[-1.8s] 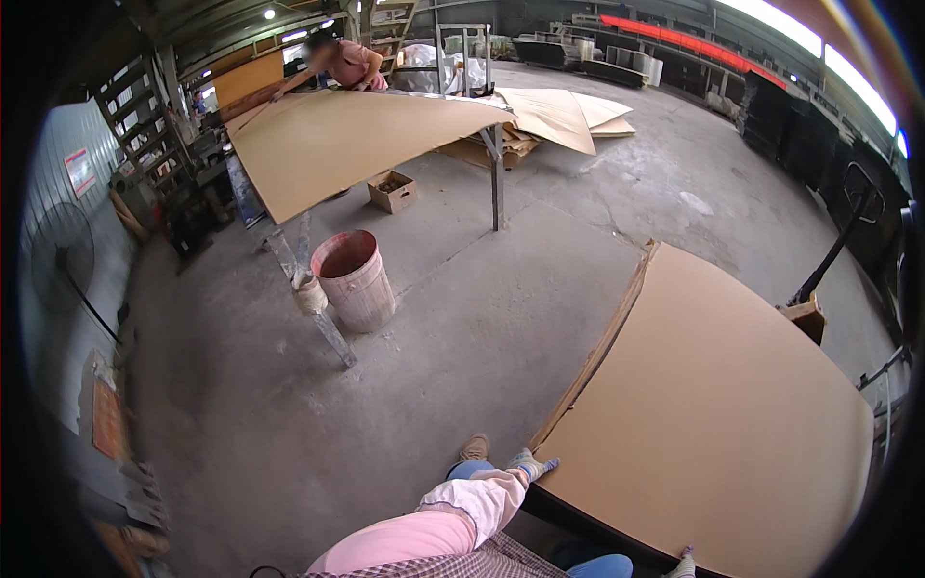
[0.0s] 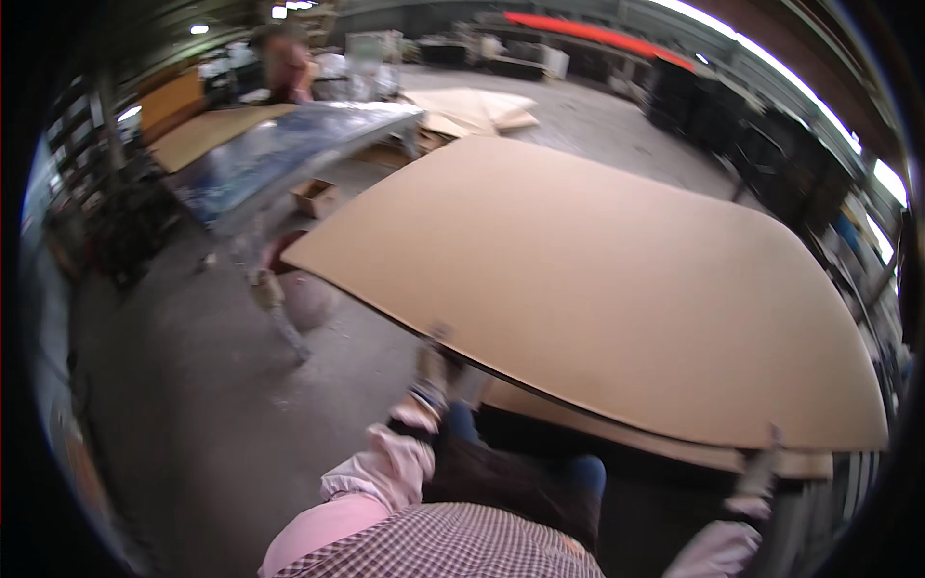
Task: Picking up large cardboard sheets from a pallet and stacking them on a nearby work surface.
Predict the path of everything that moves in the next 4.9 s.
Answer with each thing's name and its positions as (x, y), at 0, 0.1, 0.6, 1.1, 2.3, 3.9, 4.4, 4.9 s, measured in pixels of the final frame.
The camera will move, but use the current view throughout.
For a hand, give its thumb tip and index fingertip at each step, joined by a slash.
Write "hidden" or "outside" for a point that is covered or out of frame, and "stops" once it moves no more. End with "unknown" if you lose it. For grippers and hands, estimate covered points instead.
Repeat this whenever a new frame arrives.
large tan cardboard sheet: (593, 275) (633, 284) (659, 330) (662, 329) (644, 339) (644, 339) (644, 339) hidden
large tan cardboard sheet: (210, 131) (210, 131) (210, 131) (210, 131) (210, 131) (527, 243) (652, 308) (669, 329)
left hand: (432, 315)/(449, 314) (484, 323)/(494, 323) (475, 387)/(471, 387) (495, 397)/(478, 395) (327, 359)/(328, 359) (324, 256)/(328, 256) (521, 348)/(527, 349) (489, 396)/(481, 393)
right hand: (781, 421)/(765, 415) (685, 418)/(691, 406) (678, 441)/(677, 444) (667, 458)/(670, 464) (643, 425)/(646, 427) unknown

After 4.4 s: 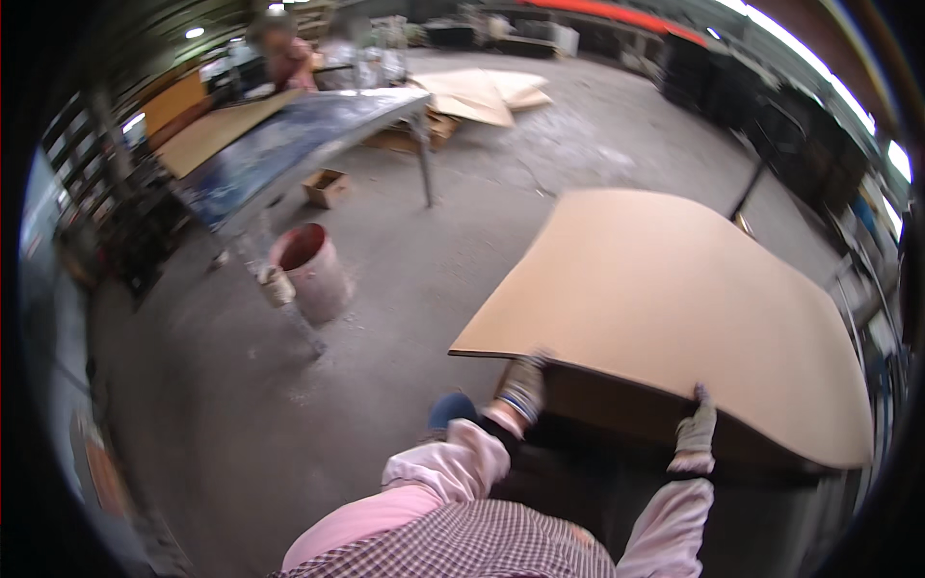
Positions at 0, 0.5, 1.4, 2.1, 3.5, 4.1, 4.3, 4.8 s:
large tan cardboard sheet: (672, 303) (690, 320) (674, 334) (673, 329) (613, 407) (613, 407) (613, 407) hidden
large tan cardboard sheet: (217, 130) (217, 130) (217, 130) (217, 130) (526, 121) (674, 298) (697, 307) (685, 318)
left hand: (534, 343)/(541, 343) (505, 387)/(497, 384) (502, 383)/(489, 380) (513, 373)/(485, 345) (277, 186)/(291, 180) (527, 346)/(528, 345) (521, 366)/(519, 362) (499, 385)/(494, 377)
right hand: (700, 391)/(699, 386) (691, 443)/(689, 448) (672, 436)/(669, 443) (673, 446)/(674, 448) (861, 214)/(840, 195) (679, 423)/(696, 408) (703, 408)/(703, 410) (656, 436)/(656, 439)

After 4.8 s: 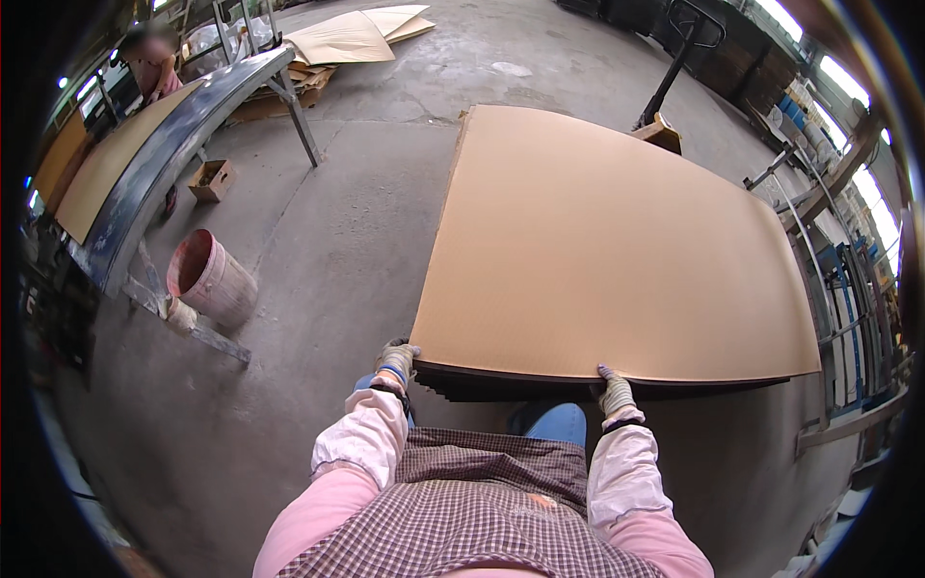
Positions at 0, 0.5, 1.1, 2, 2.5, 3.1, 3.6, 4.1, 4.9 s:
large tan cardboard sheet: (607, 238) (612, 247) (638, 265) (563, 248) (563, 248) (563, 248) hidden hidden hidden
large tan cardboard sheet: (116, 152) (116, 152) (116, 152) (116, 152) (202, 162) (440, 248) (575, 239) (588, 236) (578, 244)
left hand: (418, 350)/(411, 341) (418, 337)/(399, 333) (434, 343)/(413, 331) (168, 363)/(187, 359) (357, 217)/(357, 195) (252, 304)/(258, 297) (394, 332)/(400, 329) (406, 354)/(396, 353) (432, 351)/(399, 347)
right hand: (602, 367)/(603, 368) (612, 371)/(611, 370) (608, 366)/(606, 379) (606, 364)/(610, 364) (382, 195)/(363, 192) (850, 341)/(840, 323) (657, 343)/(654, 341) (651, 360)/(648, 378) (655, 361)/(647, 366)

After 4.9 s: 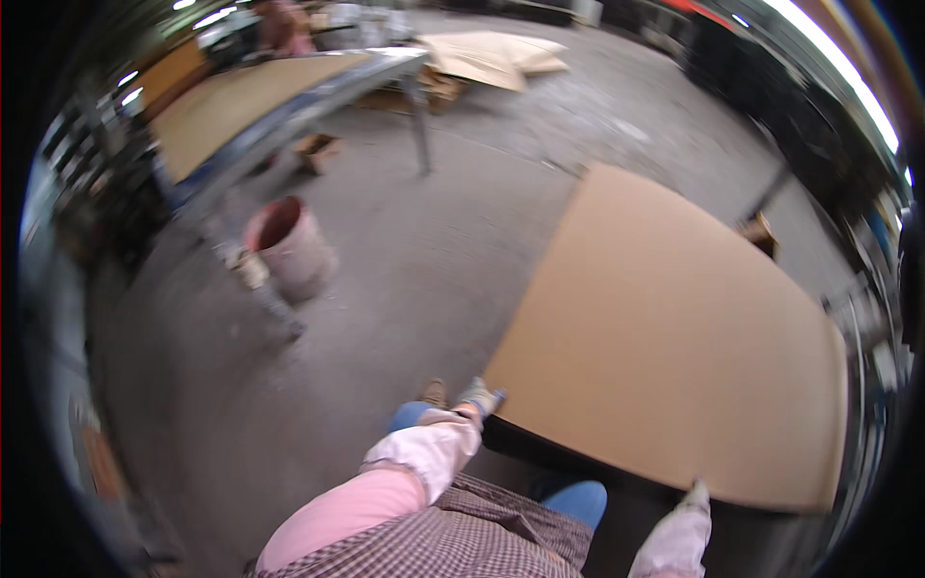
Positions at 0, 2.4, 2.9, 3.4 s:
large tan cardboard sheet: (679, 340) (628, 480) hidden hidden
large tan cardboard sheet: (231, 104) (611, 255) (697, 343) (679, 335)
left hand: (505, 395)/(474, 379) (439, 304)/(449, 288) (478, 365)/(487, 367) (492, 396)/(481, 392)
right hand: (702, 473)/(692, 475) (796, 504)/(798, 491) (707, 462)/(704, 455) (678, 477)/(678, 476)

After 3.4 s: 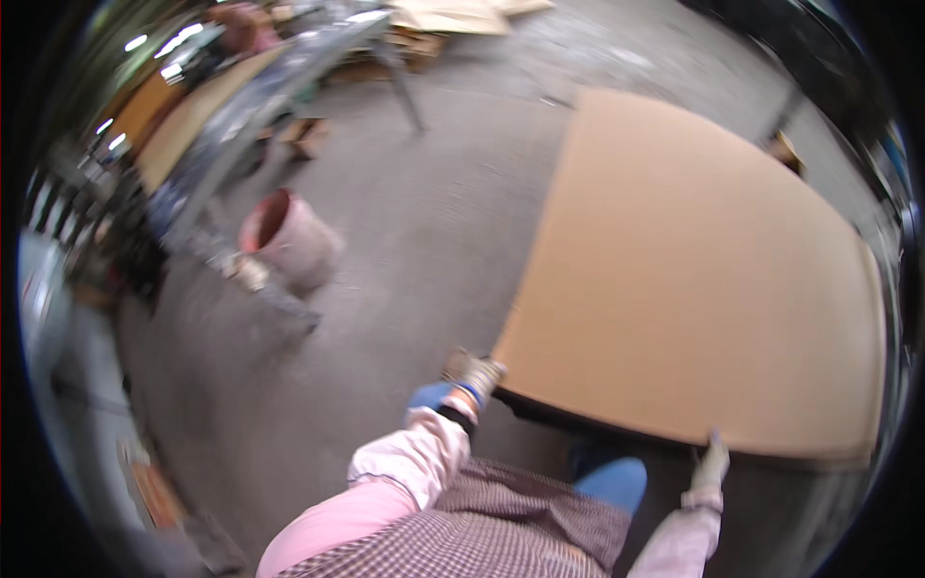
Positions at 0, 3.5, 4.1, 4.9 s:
large tan cardboard sheet: (701, 275) (656, 428) hidden hidden
large tan cardboard sheet: (195, 113) (718, 300) (713, 277) (750, 328)
left hand: (502, 366)/(491, 363) (569, 373)/(567, 361) (499, 354)/(486, 354) (512, 346)/(493, 334)
right hand: (714, 431)/(713, 427) (759, 423)/(761, 419) (741, 434)/(739, 436) (729, 424)/(724, 441)

